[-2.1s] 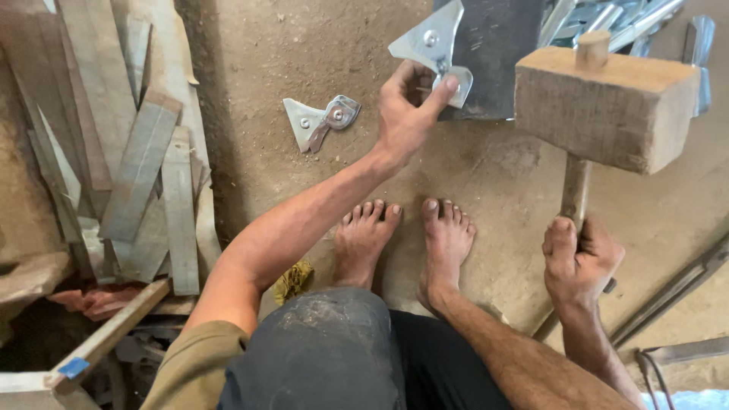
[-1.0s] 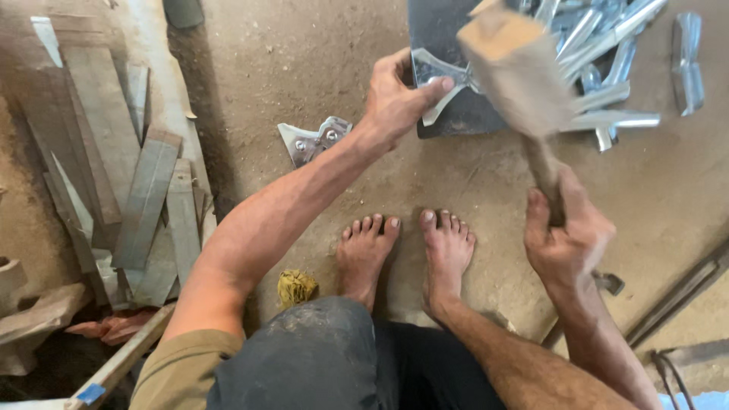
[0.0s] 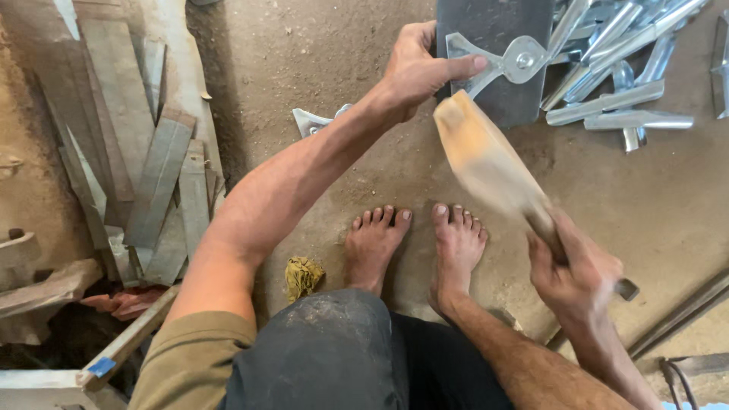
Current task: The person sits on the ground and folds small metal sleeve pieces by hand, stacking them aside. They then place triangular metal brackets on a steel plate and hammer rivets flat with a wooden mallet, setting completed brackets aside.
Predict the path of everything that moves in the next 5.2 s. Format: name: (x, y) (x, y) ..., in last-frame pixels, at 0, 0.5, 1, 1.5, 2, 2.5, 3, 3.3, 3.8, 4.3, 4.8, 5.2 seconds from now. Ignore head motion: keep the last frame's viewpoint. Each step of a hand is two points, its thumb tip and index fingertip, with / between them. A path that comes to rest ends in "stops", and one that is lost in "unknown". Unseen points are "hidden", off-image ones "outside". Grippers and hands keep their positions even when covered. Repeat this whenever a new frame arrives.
wooden mallet: (496, 169) (692, 91) (590, 52) (613, 109) (613, 108) (600, 124) (494, 143) (508, 153) (639, 141) (604, 138) (656, 84) (627, 103)
triangular metal bracket: (492, 64) (510, 45) (477, 54) (458, 64) (445, 80) (427, 107) (442, 145) (439, 145) (496, 62) (454, 59) (500, 47) (469, 57)
left hand: (487, 61)/(483, 45) (508, 53)/(457, 20) (477, 62)/(464, 33) (462, 67)/(458, 39) (453, 80)/(439, 61) (444, 91)/(428, 20) (436, 104)/(442, 90) (439, 105)/(443, 91) (496, 67)/(521, 44) (469, 58)/(462, 32) (511, 46)/(460, 11) (489, 50)/(474, 12)
right hand: (545, 237)/(559, 215) (638, 221)/(623, 211) (587, 175)/(597, 154) (595, 210)/(596, 200) (592, 212)/(588, 202) (578, 230)/(581, 214) (534, 225)/(549, 199) (544, 228)/(559, 208) (595, 240)/(592, 233) (580, 232)/(572, 237) (610, 207)/(600, 197) (594, 209)/(586, 199)

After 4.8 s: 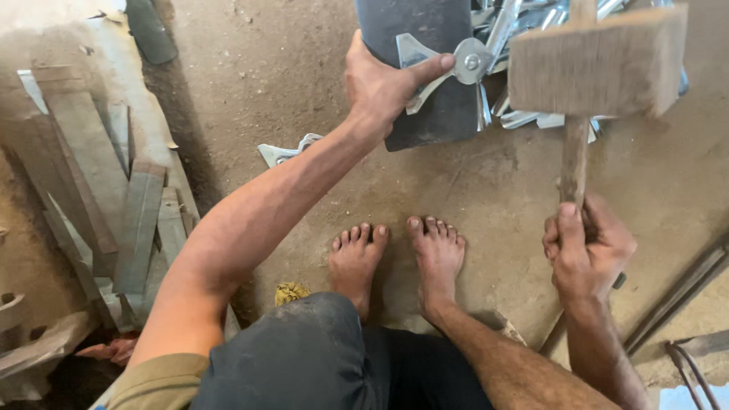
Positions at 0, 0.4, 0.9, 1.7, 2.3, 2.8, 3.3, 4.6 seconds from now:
wooden mallet: (590, 82) (570, 101) (568, 118) (525, 201) (525, 200) (644, 172) (483, 54) (478, 67)
triangular metal bracket: (440, 65) (411, 79) (413, 77) (245, 82) stops
triangular metal bracket: (285, 153) (285, 153) (285, 153) (285, 153) (275, 155) (402, 97) (410, 90) (408, 94)
left hand: (447, 64)/(397, 36) (426, 71)/(408, 37) (423, 71)/(402, 40) (285, 145)/(270, 120) (285, 158)/(270, 143) (409, 87)/(397, 27) (417, 96)/(414, 72) (411, 80)/(413, 74)
right hand: (566, 204)/(559, 195) (555, 207)/(548, 197) (552, 219)/(543, 209) (524, 247)/(541, 238) (523, 246)/(542, 240) (581, 256)/(602, 238) (519, 167)/(530, 130) (517, 177)/(528, 150)

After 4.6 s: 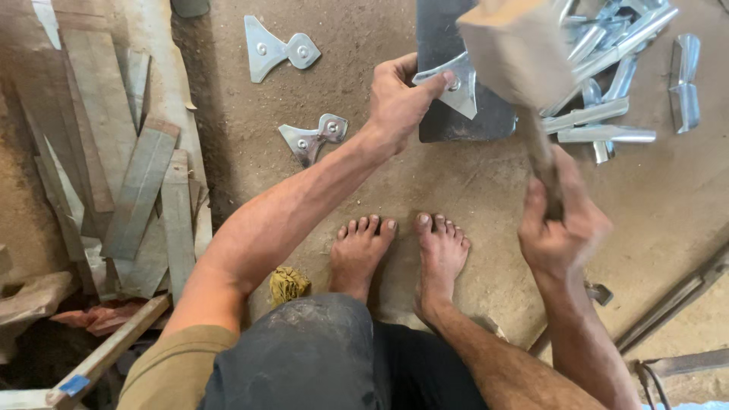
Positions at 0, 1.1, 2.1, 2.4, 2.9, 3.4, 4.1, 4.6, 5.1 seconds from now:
wooden mallet: (521, 71) (517, 120) (532, 105) (508, 126) (482, 87) (460, 114) (530, 86) (519, 110) (551, 152)
triangular metal bracket: (456, 85) (390, 166) (403, 158) (415, 148) (408, 131) (409, 141) (378, 96) (386, 92) (405, 94)
left hand: (449, 75)/(450, 70) (406, 151)/(406, 140) (411, 141)/(424, 121) (418, 129)/(425, 111) (417, 110)/(423, 93) (417, 108)/(423, 91) (394, 105)/(386, 99) (402, 103)/(390, 99) (410, 98)/(402, 88)
right hand: (543, 183)/(558, 159) (538, 221)/(560, 195) (549, 206)/(567, 181) (542, 224)/(554, 198) (530, 196)/(542, 164) (517, 193)/(527, 165) (547, 203)/(564, 176) (549, 212)/(560, 184) (567, 248)/(587, 217)

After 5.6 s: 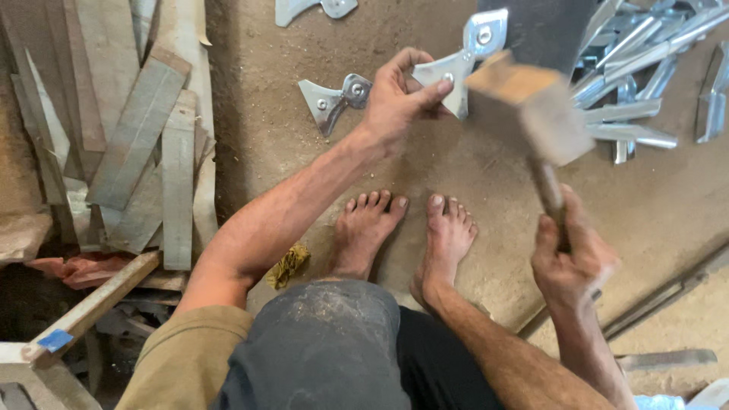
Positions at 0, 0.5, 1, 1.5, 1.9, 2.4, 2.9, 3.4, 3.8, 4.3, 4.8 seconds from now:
wooden mallet: (531, 120) (526, 166) (562, 128) (522, 127) (607, 111) (561, 92) (522, 126) (534, 89) (535, 117) (529, 54) (519, 38)
triangular metal bracket: (461, 64) (460, 80) (456, 88) (452, 89) (470, 89) (469, 124) (463, 128) (444, 124) (436, 124) (434, 117) (421, 167)
left hand: (449, 82)/(438, 69) (446, 99)/(435, 87) (443, 107)/(430, 99) (445, 109)/(431, 104) (485, 59)/(476, 44) (443, 103)/(443, 90) (448, 98)/(443, 77) (449, 99)/(447, 45) (455, 99)/(461, 35) (452, 96)/(464, 37) (420, 163)/(451, 108)
right hand: (555, 221)/(572, 196) (554, 233)/(570, 214) (561, 230)/(579, 211) (541, 229)/(563, 204) (577, 223)/(590, 198) (564, 216)/(584, 191) (547, 211)/(569, 185) (560, 208)/(580, 180) (564, 207)/(580, 181) (565, 159)/(598, 127) (439, 171)/(442, 163)

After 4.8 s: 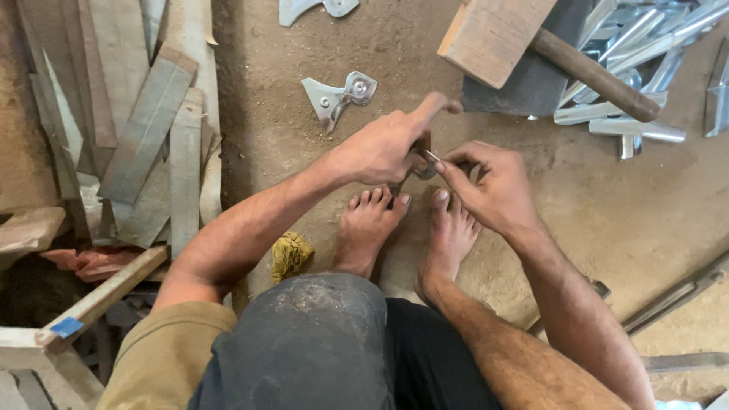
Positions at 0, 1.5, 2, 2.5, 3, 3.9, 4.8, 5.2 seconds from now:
wooden mallet: (518, 32) (505, 128) (543, 136) (545, 119) (539, 168) (546, 173) (578, 114) (623, 129)
triangular metal bracket: (423, 163) (430, 58) (436, 71) (441, 79) (448, 87) (455, 91) (444, 63) (473, 46)
left hand: (422, 159)/(452, 104) (449, 82)/(448, 78) (452, 92)/(452, 90) (451, 106)/(449, 102) (455, 114)/(451, 109) (457, 119)/(452, 117) (457, 89)/(452, 88) (470, 11)/outside
right hand: (441, 166)/(444, 159) (534, 213)/(544, 216) (546, 212)/(555, 221) (555, 221)/(560, 229) (560, 231)/(563, 244) (558, 244)/(560, 242) (570, 213)/(559, 220) (586, 226)/(565, 234)

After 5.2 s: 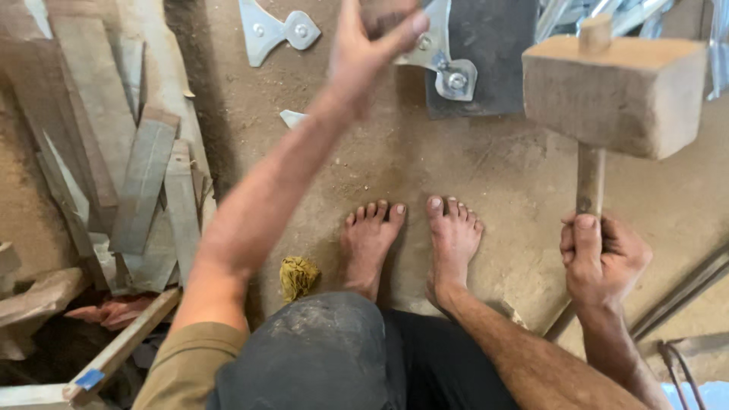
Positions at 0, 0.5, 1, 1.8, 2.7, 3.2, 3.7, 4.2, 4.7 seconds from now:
wooden mallet: (607, 108) (600, 74) (515, 64) (539, 24) (683, 80) (574, 46) (567, 50) (575, 50) (606, 63)
triangular metal bracket: (436, 54) (467, 62) (451, 63) (474, 59) (492, 44) (468, 47) (454, 51) (451, 52) (440, 58)
left hand: (423, 22)/outside (454, 65)/(453, 45) (466, 59)/(461, 43) (475, 53)/(471, 24) (490, 46)/(438, 8) (473, 50)/(448, 11) (458, 50)/(447, 16) (451, 51)/(443, 19) (447, 63)/(435, 35)
right hand: (587, 213)/(568, 224) (593, 201)/(603, 184) (547, 179)/(562, 156) (568, 154)/(577, 126) (642, 204)/(631, 186) (579, 169)/(583, 144) (567, 164)/(573, 145) (571, 166)/(576, 145) (587, 178)/(582, 163)

